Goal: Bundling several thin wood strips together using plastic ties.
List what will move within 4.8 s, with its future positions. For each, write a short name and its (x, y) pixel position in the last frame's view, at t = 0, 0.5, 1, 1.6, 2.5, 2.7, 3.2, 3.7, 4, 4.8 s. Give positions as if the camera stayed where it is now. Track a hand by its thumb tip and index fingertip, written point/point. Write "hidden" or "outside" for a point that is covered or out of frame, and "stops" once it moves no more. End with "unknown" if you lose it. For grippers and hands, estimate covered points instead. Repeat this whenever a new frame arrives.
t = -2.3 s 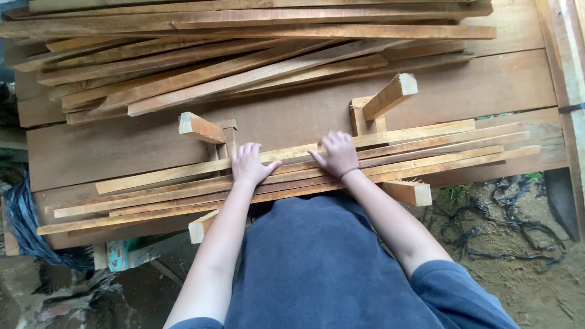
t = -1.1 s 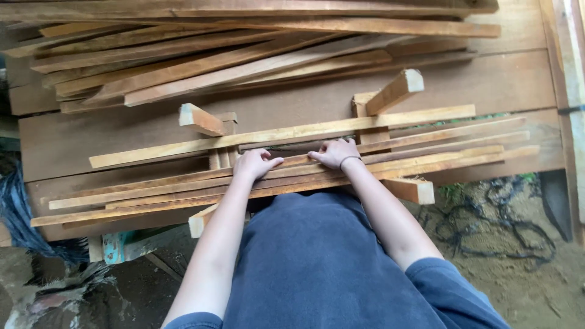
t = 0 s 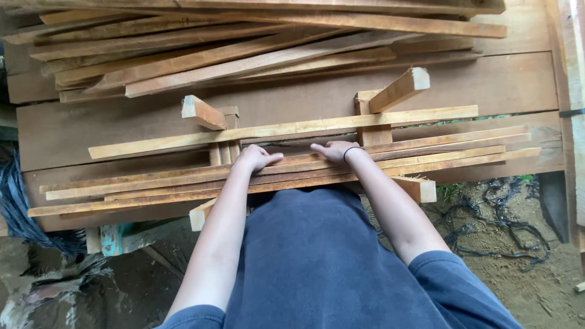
pale wood strip: (288, 129) (288, 129) (288, 129) (293, 146) (294, 149) (293, 149) (293, 159) (293, 160) (293, 159) (286, 162)
left hand: (286, 159)/(273, 162) (272, 155)/(261, 162) (277, 144)/(269, 128) (272, 143)/(262, 147) (267, 141)/(262, 150) (265, 144)/(261, 154) (272, 160)/(270, 156) (273, 158)/(268, 160) (276, 169)/(269, 156) (265, 170)/(264, 183)
right hand: (311, 144)/(326, 152) (318, 150)/(328, 158) (323, 140)/(328, 122) (316, 141)/(329, 138) (320, 140)/(328, 141) (319, 141)/(327, 141) (319, 152)/(326, 150) (318, 157)/(323, 150) (313, 190)/(313, 147) (325, 186)/(312, 150)

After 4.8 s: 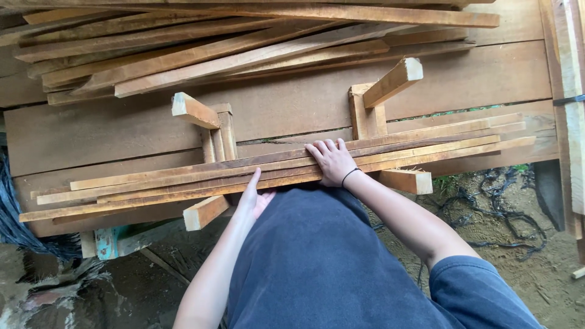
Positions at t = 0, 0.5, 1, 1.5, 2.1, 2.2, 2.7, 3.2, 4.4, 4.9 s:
bunch of thin wood strips: (285, 169) (286, 168) (285, 169) (287, 166) (287, 165) (286, 165) (284, 165) (280, 169) (283, 131) (284, 131)
pale wood strip: (283, 157) (285, 157) (282, 156) (284, 155) (285, 153) (284, 153) (281, 152) (277, 156) (281, 118) (282, 118)
left hand: (262, 165)/(262, 179) (261, 166)/(261, 182) (260, 167)/(263, 182) (262, 164)/(263, 179) (265, 160)/(267, 173) (264, 160)/(266, 174) (263, 159)/(264, 175) (257, 166)/(262, 167) (255, 127)/(263, 135) (294, 144)/(291, 143)
right hand: (323, 180)/(310, 144) (324, 181)/(308, 144) (323, 181)/(308, 145) (324, 180)/(309, 141) (325, 177)/(310, 140) (326, 178)/(310, 140) (324, 178)/(310, 140) (320, 180)/(304, 142) (320, 147)/(306, 105) (319, 147)/(305, 105)

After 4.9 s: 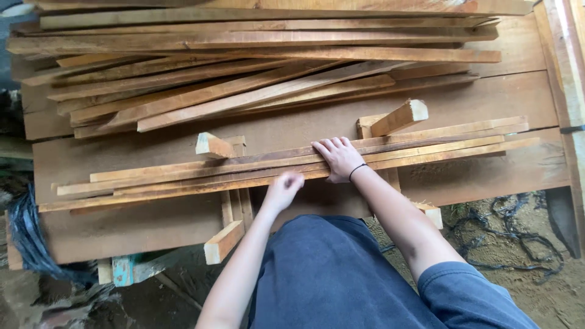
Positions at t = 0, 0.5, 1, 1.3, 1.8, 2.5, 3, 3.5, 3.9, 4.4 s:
left hand: (305, 180)/(302, 178) (297, 155)/(288, 148) (296, 155)/(289, 147) (297, 156)/(289, 150) (296, 155)/(288, 149) (294, 156)/(288, 149) (293, 157)/(289, 151) (280, 156)/(283, 153) (261, 173)/(272, 180) (262, 168)/(264, 172)

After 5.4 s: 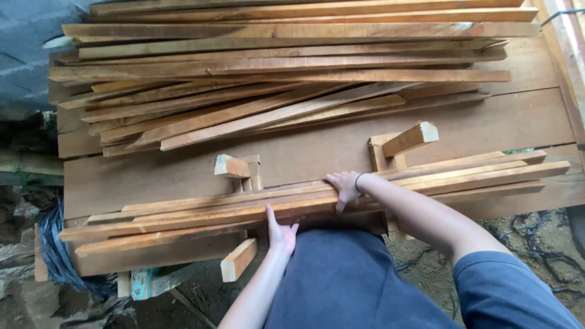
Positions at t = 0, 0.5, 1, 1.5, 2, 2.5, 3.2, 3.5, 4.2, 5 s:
bunch of thin wood strips: (306, 200) (304, 191) (303, 176) (308, 178) stops
thin orange-brown wood strip: hidden (304, 197) (303, 182) (308, 184) (309, 183) (313, 194) (314, 205) (310, 212) (312, 231) (311, 230)
left hand: (266, 201)/(276, 206) (263, 179)/(276, 193) (263, 166)/(278, 175) (302, 199)/(292, 182) (293, 201)/(292, 182) (292, 206)/(291, 192) (294, 217)/(291, 205) (295, 223)/(285, 213) (289, 221)/(285, 231) (292, 221)/(282, 231)
right hand: (338, 215)/(327, 182) (336, 208)/(325, 166) (339, 185)/(329, 160) (333, 197)/(341, 167) (338, 197)/(339, 175) (343, 198)/(338, 184) (342, 212)/(341, 198) (334, 215)/(344, 203) (337, 220)/(351, 226) (338, 214)/(352, 225)

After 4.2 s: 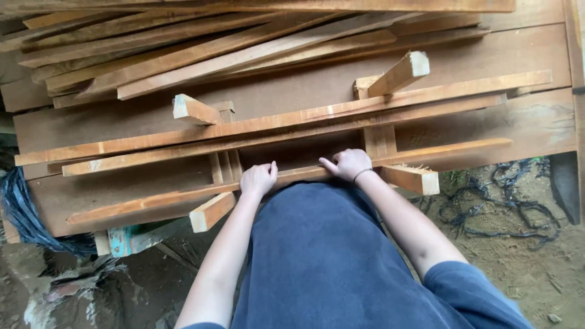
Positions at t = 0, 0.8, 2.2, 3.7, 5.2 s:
thin tan wood strip: (288, 136) (288, 136) (290, 130) (296, 150) (295, 155)
left hand: (273, 165)/(270, 176) (276, 165)/(267, 178) (263, 159)/(259, 133) (278, 157)/(268, 150) (271, 158)/(262, 153)
right hand: (323, 162)/(337, 169) (325, 156)/(339, 169) (335, 132)/(338, 119) (327, 148)/(335, 137) (326, 149)/(335, 141)

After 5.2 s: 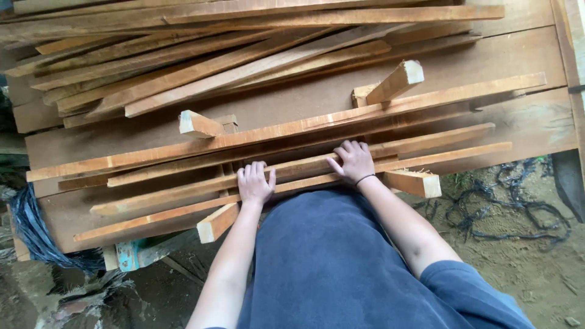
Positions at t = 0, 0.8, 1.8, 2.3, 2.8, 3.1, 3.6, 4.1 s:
thin brown wood strip: (294, 145) (294, 145) (294, 142) (295, 160) (297, 162) (298, 170) stops
left hand: (274, 170)/(265, 166) (273, 174)/(272, 155) (269, 156)/(263, 142) (276, 170)/(267, 156) (279, 169)/(271, 164) (273, 162)/(267, 174) (272, 164)/(266, 164) (271, 163)/(266, 175)
right hand: (328, 160)/(336, 151) (328, 162)/(331, 144) (330, 140)/(332, 128) (328, 157)/(333, 143) (321, 162)/(330, 147) (323, 156)/(336, 158) (323, 157)/(333, 151) (323, 157)/(336, 157)

